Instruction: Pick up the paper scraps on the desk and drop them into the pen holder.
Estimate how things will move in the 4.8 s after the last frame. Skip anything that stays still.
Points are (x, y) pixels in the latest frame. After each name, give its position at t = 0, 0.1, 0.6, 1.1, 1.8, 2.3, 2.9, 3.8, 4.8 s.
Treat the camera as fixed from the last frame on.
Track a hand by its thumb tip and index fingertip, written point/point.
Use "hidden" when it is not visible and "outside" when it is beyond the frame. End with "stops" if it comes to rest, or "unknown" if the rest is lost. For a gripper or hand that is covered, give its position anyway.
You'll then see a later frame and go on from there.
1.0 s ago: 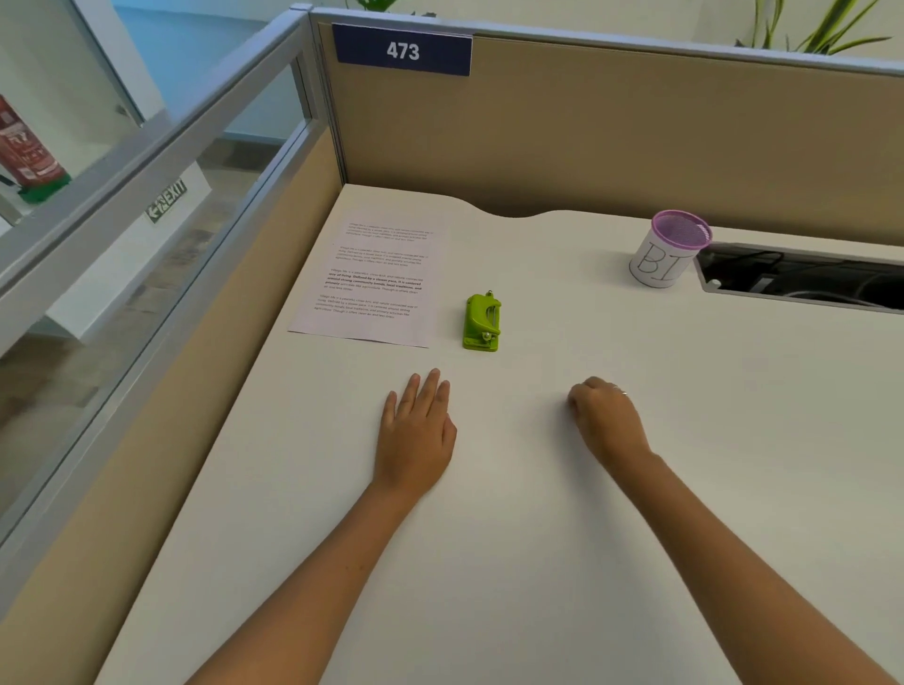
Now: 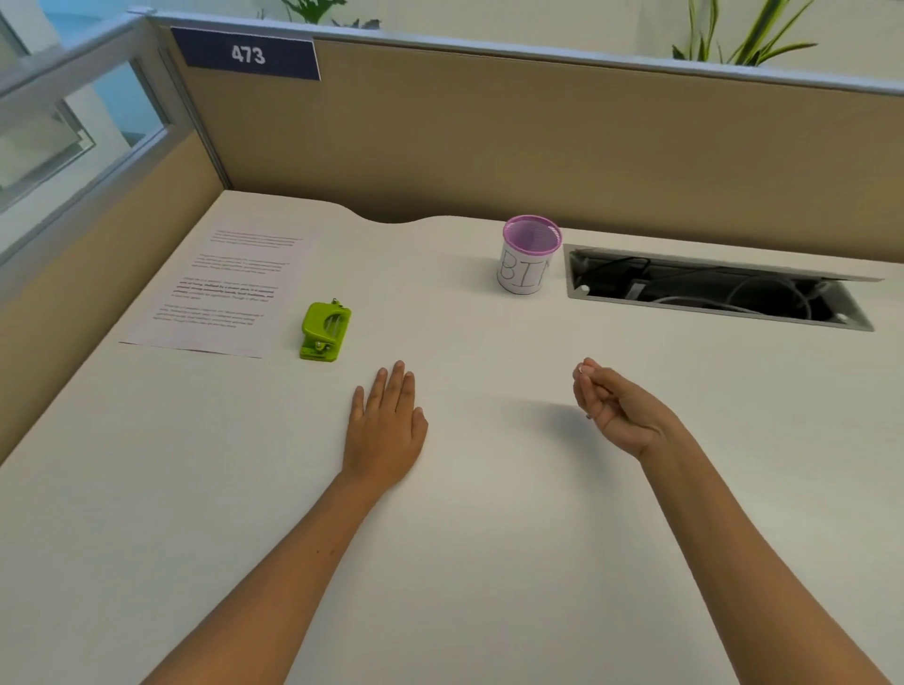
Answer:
tiny pale paper scrap: (581, 366) (587, 326) hidden hidden hidden hidden hidden hidden hidden
left hand: (414, 411)/(406, 374) (417, 405)/(409, 370) (422, 376)/(419, 350) stops
right hand: (583, 371)/(580, 362) (586, 332)/(582, 323) (556, 211)/(544, 209) (550, 199)/(545, 206) (522, 423)/(521, 437) (522, 410)/(518, 424) (525, 410)/(521, 420) (526, 405)/(523, 419) (531, 374)/(522, 382)

